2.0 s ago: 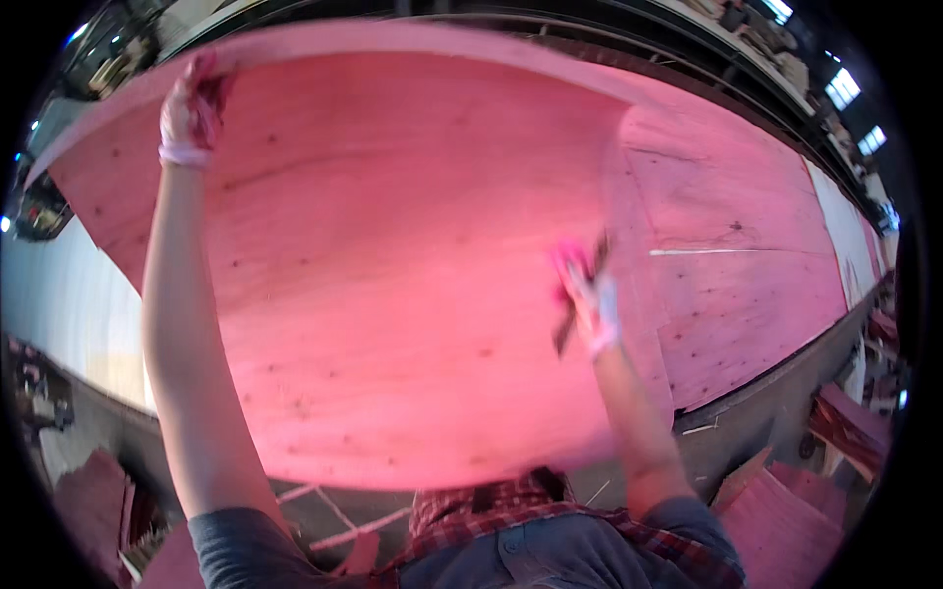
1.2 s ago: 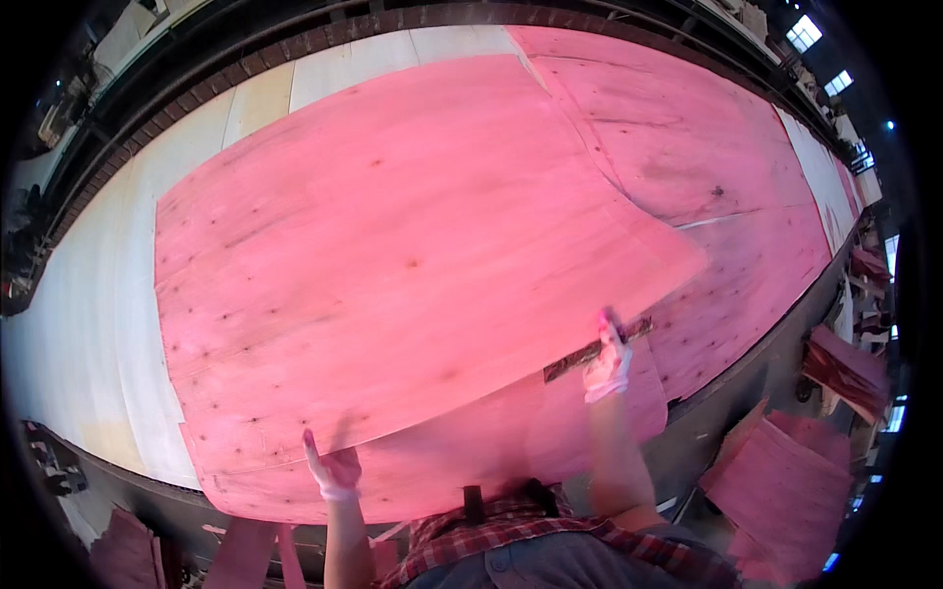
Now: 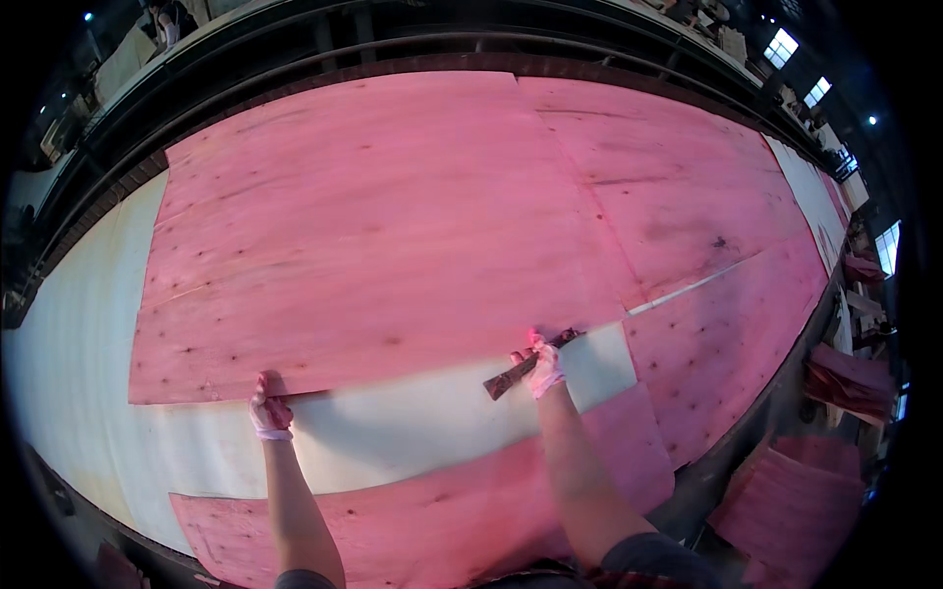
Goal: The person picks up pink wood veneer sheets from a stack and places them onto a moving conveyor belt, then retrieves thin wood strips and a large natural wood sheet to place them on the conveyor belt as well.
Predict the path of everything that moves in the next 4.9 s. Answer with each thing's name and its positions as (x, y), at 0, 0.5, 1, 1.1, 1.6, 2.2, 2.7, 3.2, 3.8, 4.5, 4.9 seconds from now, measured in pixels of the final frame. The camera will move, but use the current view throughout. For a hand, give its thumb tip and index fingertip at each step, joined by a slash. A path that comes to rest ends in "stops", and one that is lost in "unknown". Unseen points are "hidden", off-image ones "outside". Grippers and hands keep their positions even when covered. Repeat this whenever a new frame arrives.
large pink veneer sheet: (376, 236) (333, 241) (388, 250) (388, 254) (366, 226) stops
medium pink veneer sheet: (435, 508) (435, 508) (435, 508) (435, 508) (435, 508) (420, 477) (456, 496) (425, 430) (417, 442) (420, 429) (420, 429)
dark flat knife: (530, 364) (533, 359) (526, 371) (529, 370) (573, 403) (590, 533) (677, 529) (598, 504) (626, 516) outside (656, 550)
left hand: (258, 386)/(263, 373) (266, 382)/(270, 375) (243, 380)/(253, 372) (241, 382)/(252, 375) (277, 437)/(295, 460) (333, 588)/(355, 583) outside (302, 538)/(303, 531) (335, 560)/(345, 563) outside (479, 569)/(470, 541)
right hand: (535, 340)/(536, 338) (541, 335)/(540, 334) (527, 341)/(521, 341) (528, 342)/(521, 342) (583, 378)/(562, 358) (618, 511)/(612, 507) (687, 517)/(681, 508) (603, 480)/(603, 478) (609, 499)/(605, 504) outside (657, 526)/(647, 526)

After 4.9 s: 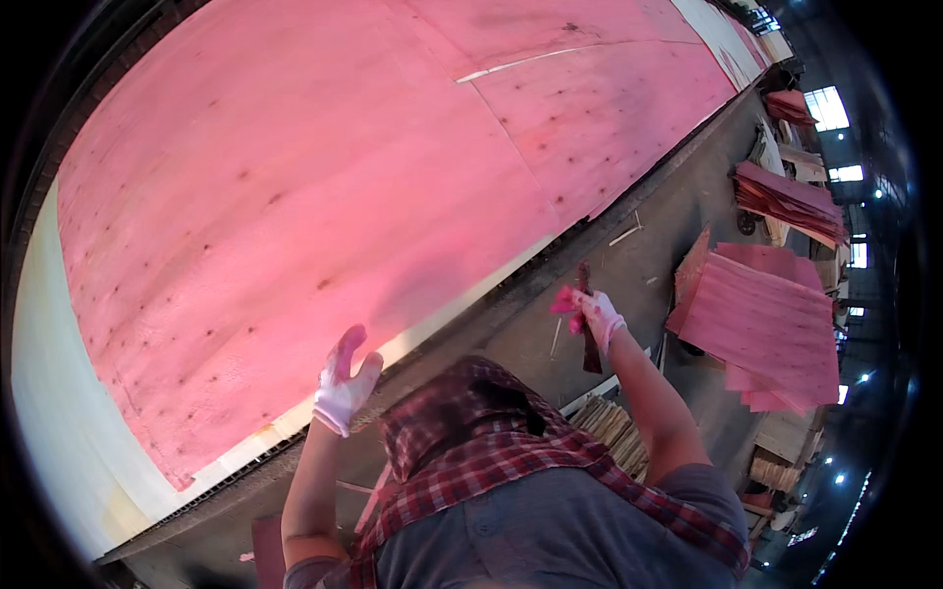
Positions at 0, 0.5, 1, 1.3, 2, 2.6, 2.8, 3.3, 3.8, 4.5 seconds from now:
dark flat knife: (586, 318) (601, 227) (586, 226) (585, 233) (598, 216) (647, 133) (620, 157) (552, 270) (544, 241) (542, 252)
left hand: (377, 362)/(360, 333) (536, 254)/(507, 225) (564, 196)/(533, 172) (534, 200)/(501, 182) (448, 251)/(399, 256) (410, 262)/(374, 273) (383, 285)/(332, 295) (351, 369)/(369, 359) (270, 388)/(274, 375) (293, 396)/(291, 386)
right hand: (573, 286)/(564, 291) (594, 204)/(586, 207) (579, 212)/(576, 212) (573, 217)/(572, 217) (590, 207)/(579, 218) (644, 112)/(630, 104) (611, 140)/(594, 135) (543, 237)/(531, 238) (538, 214)/(530, 209) (530, 234)/(526, 230)

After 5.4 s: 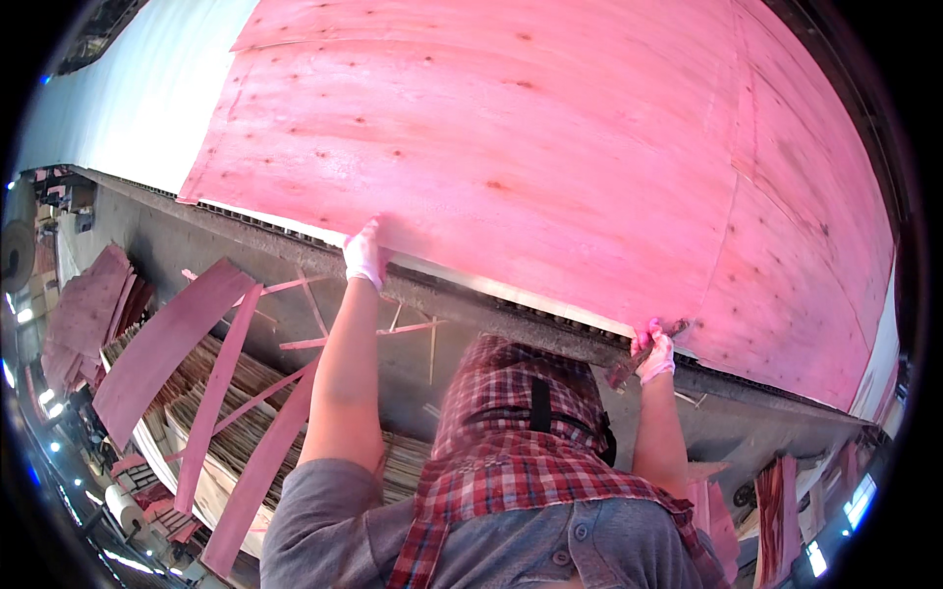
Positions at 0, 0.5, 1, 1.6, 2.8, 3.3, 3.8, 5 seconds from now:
medium pink veneer sheet: (471, 169) (498, 175) (497, 163) (412, 157) stops
dark flat knife: (647, 352) (640, 351) (652, 352) (590, 363) (194, 507) (200, 507) (209, 524) (74, 272)
long pink veneer strip: (265, 464) (265, 464) (265, 464) (265, 464) (231, 470) (244, 479) (259, 494) (200, 281)
left hand: (375, 218)/(379, 215) (359, 218)/(364, 208) (396, 241)/(391, 233) (391, 384)/(403, 380) (232, 529)/(234, 528) (196, 525)/(209, 535) (207, 534)/(212, 533) outside
right hand: (654, 328)/(654, 323) (649, 319)/(644, 323) (659, 319)/(651, 323) (565, 342)/(556, 347) (202, 513)/(201, 512) (208, 510)/(210, 515) (214, 524)/(218, 528) (70, 288)/(73, 284)

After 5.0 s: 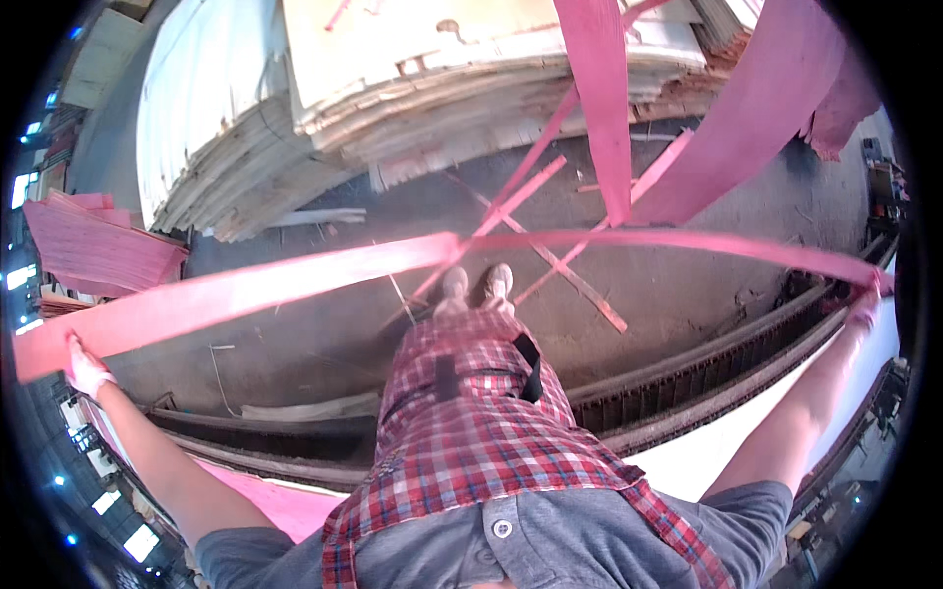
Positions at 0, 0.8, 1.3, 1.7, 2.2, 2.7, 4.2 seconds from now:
dark flat knife: (866, 294) (714, 559) (325, 500) (287, 478) (296, 471) (308, 473) hidden
long pink veneer strip: (685, 240) (705, 433) (537, 427) (471, 403) (478, 449) (458, 455) (399, 488)
pink veneer strip offcut: (236, 294) (557, 119) (557, 119) (557, 119) (557, 119) (557, 119) hidden
left hand: (74, 334)/(75, 330) (406, 79)/(436, 83) (610, 405)/(610, 412) (522, 460)/(504, 439) (523, 473)/(534, 466) (534, 455)/(537, 451) (400, 481)/(403, 487)
right hand: (876, 273)/(874, 265) (735, 567)/(747, 558) (324, 523)/(328, 524) (289, 497)/(293, 498) (297, 485)/(300, 484) (311, 484)/(311, 486) (321, 485)/(322, 467)

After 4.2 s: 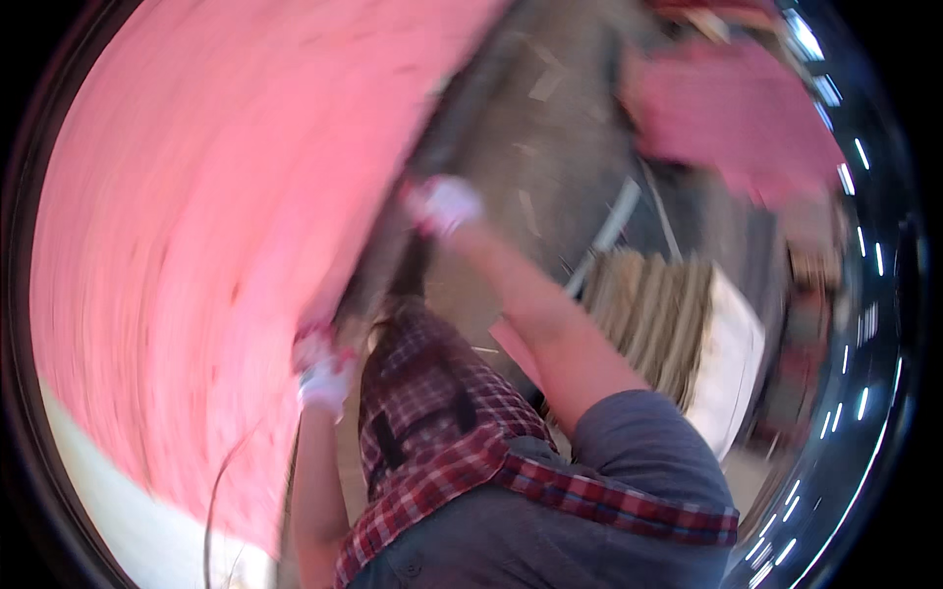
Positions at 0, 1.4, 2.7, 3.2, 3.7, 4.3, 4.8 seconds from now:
dark flat knife: hidden (679, 343) (705, 342) (633, 383) (641, 420) (675, 229) (657, 64)
large pale wood sheet: (729, 361) (729, 361) (684, 366) (679, 354) (705, 351) (745, 234) outside
left hand: (341, 353)/(319, 328) (727, 286)/(725, 263) (731, 288)/(725, 291) (693, 253)/(677, 247) (734, 295)/(727, 293) (786, 158)/(777, 152) outside
right hand: (411, 195)/(428, 216) (691, 355)/(693, 350) (710, 352)/(709, 348) (646, 388)/(631, 383) (652, 427)/(649, 424) (698, 279)/(693, 282) (670, 53)/(665, 57)

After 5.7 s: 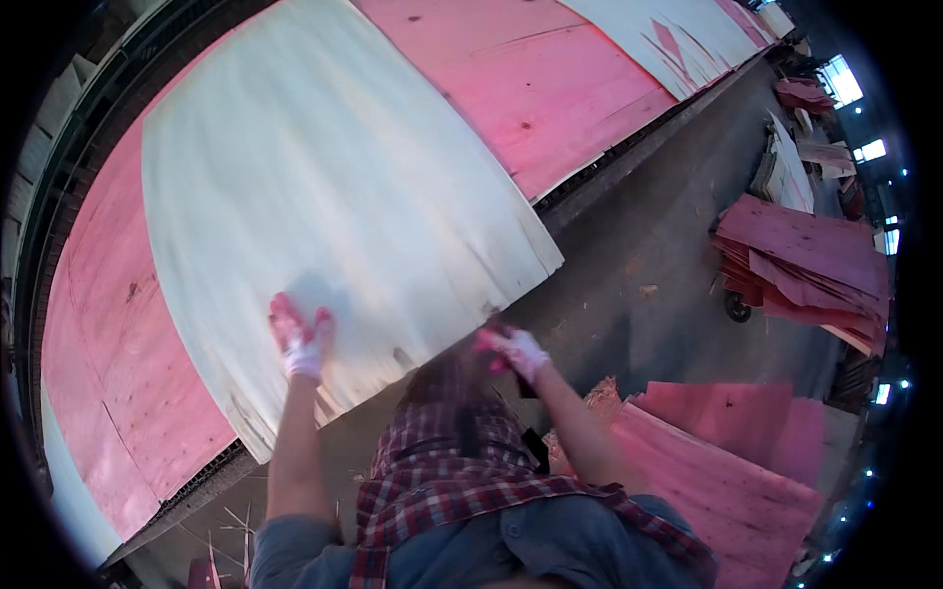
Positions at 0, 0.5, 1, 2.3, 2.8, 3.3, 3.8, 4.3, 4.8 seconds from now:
dark flat knife: (508, 353) (608, 258) (701, 175) (668, 115) (652, 159) (551, 237) (540, 262) (519, 287) (517, 222)
large pale wood sheet: (339, 214) (351, 204) (433, 137) (469, 66) (496, 64) stops
split pale wood sheet: hidden (206, 344) (206, 344) (206, 344) (206, 344) (300, 204) (289, 177) (284, 174) (283, 162)
left hand: (322, 320)/(279, 304) (374, 361)/(339, 388) (539, 334)/(536, 331) (586, 172)/(584, 175) (565, 302)/(562, 306) (388, 367)/(396, 354) (323, 411)/(314, 393) (287, 423)/(283, 423) (320, 385)/(312, 384)
right hand: (488, 341)/(492, 338) (592, 248)/(594, 255) (689, 168)/(684, 168) (664, 112)/(660, 110) (644, 151)/(635, 166) (546, 249)/(529, 238) (535, 272)/(519, 272) (521, 301)/(507, 304) (511, 228)/(509, 229)

